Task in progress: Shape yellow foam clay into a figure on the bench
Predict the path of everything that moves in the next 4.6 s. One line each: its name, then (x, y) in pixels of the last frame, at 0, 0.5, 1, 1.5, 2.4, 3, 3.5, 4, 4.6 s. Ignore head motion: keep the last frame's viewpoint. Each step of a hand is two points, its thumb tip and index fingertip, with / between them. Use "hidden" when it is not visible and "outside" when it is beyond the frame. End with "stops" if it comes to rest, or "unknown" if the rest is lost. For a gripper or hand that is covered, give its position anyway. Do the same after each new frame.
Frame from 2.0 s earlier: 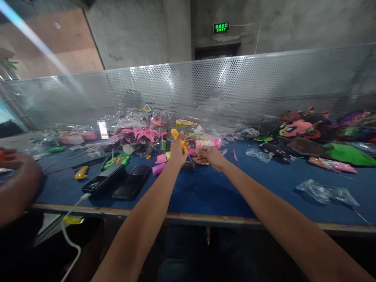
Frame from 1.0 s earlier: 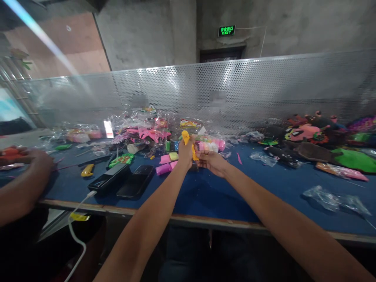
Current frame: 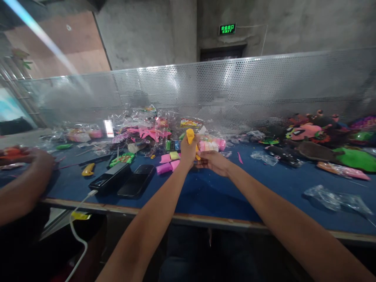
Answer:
left hand: (200, 132)/(195, 138) (194, 129)/(194, 138) (198, 131)/(197, 136) (195, 130)/(195, 133) (196, 133)/(196, 131) (194, 131)/(194, 130) (195, 132)/(194, 131) stops
right hand: (195, 152)/(197, 156) (193, 152)/(196, 157) (193, 151)/(197, 158) (197, 149)/(197, 156) (200, 150)/(203, 158) (198, 153)/(202, 159) (201, 151)/(203, 147) (201, 151)/(203, 147) (198, 145)/(201, 156)

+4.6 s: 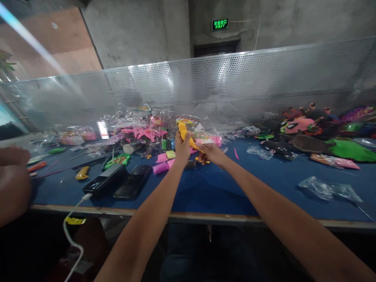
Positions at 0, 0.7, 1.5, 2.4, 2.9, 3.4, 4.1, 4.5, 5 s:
left hand: (191, 129)/(187, 131) (190, 129)/(188, 127) (179, 127)/(177, 130) (188, 129)/(186, 132) (194, 132)/(188, 128) (197, 135)/(191, 128) (193, 133)/(188, 129) (193, 132)/(188, 132) (191, 131)/(186, 133)
right hand: (194, 143)/(196, 154) (194, 143)/(197, 151) (196, 150)/(194, 143) (201, 142)/(198, 139) (199, 143)/(198, 143) (199, 140)/(200, 140) (201, 143)/(198, 140) stops

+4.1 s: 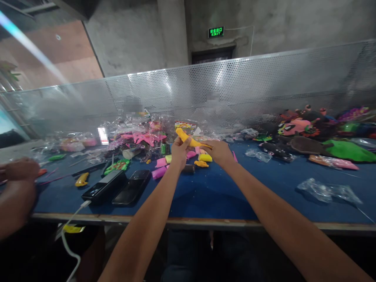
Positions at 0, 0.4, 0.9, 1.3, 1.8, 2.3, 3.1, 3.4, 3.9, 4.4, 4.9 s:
yellow foam clay figure: (187, 139) (186, 139) (185, 139) (185, 138) (183, 139) (181, 141) (175, 141) (176, 140) (181, 139) stops
left hand: (192, 137)/(187, 134) (191, 136)/(187, 137) (189, 136)/(185, 137) (191, 137)/(185, 130) (186, 140)/(181, 132) (185, 142)/(179, 138) (176, 139)/(171, 137) (178, 139)/(173, 135) (184, 134)/(179, 132) stops
right hand: (200, 147)/(197, 144) (201, 148)/(197, 142) (201, 147)/(198, 143) (199, 142)/(199, 146) (198, 146)/(199, 153) (197, 146)/(195, 153) (194, 151)/(196, 147) (201, 145)/(202, 147) (203, 143)/(201, 141) (204, 144)/(202, 142) (202, 146)/(201, 144)

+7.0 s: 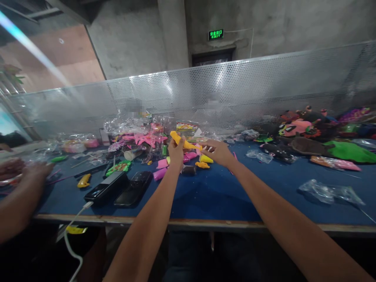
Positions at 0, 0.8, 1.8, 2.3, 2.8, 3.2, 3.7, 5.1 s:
yellow foam clay figure: (183, 142) (182, 141) (184, 142) (185, 142) (182, 141) (172, 142) (169, 140) (181, 141)
left hand: (185, 135)/(181, 134) (185, 134)/(181, 134) (186, 135)/(183, 134) (189, 136)/(184, 133) (193, 142)/(178, 132) (181, 138)/(167, 134) (179, 137)/(164, 132) (191, 141)/(178, 131)
right hand: (200, 151)/(196, 145) (198, 148)/(200, 144) (199, 147)/(197, 146) (201, 147)/(199, 149) (203, 148)/(201, 149) (219, 132)/(221, 133) (201, 159)/(199, 159) (198, 146)/(197, 148)

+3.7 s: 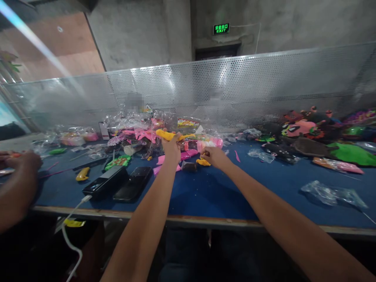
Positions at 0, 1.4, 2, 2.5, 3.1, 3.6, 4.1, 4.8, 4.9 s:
yellow foam clay figure: (170, 136) (183, 137) (187, 138) stops
left hand: (181, 133)/(166, 127) (193, 138)/(180, 127) (198, 139)/(187, 129) (200, 141)/(191, 128) (199, 139)/(189, 128) (197, 138)/(186, 127) stops
right hand: (202, 156)/(200, 156) (200, 143)/(199, 145) (200, 147)/(199, 147) (198, 146)/(199, 152) (203, 142)/(200, 150) (202, 141)/(199, 147) (201, 141)/(202, 148) (203, 144)/(199, 141) (203, 145)/(199, 141)

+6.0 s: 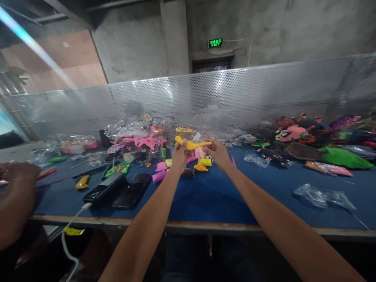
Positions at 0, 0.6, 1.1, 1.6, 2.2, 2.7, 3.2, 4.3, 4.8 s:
yellow foam clay figure: (189, 144) (197, 147) (199, 146) (200, 146) (199, 147) (197, 152) (188, 152) (189, 147) (187, 147)
small yellow clay lump: (201, 168) (201, 168) (201, 168) (201, 168) (201, 168) (201, 168) (201, 168) (198, 151) (195, 153)
left hand: (188, 139)/(188, 141) (197, 145)/(195, 145) (197, 145)/(196, 143) (192, 143)/(190, 139) (197, 145)/(195, 148) (199, 149)/(198, 145) (188, 144)/(190, 145) (198, 146)/(194, 149) (199, 148)/(195, 152)
right hand: (201, 148)/(201, 140) (199, 150)/(197, 144) (201, 149)/(202, 140) (201, 146)/(201, 143) (199, 151)/(199, 145) (196, 154)/(197, 151) (201, 155)/(200, 156) (197, 155)/(194, 145) (228, 132)/(223, 135)

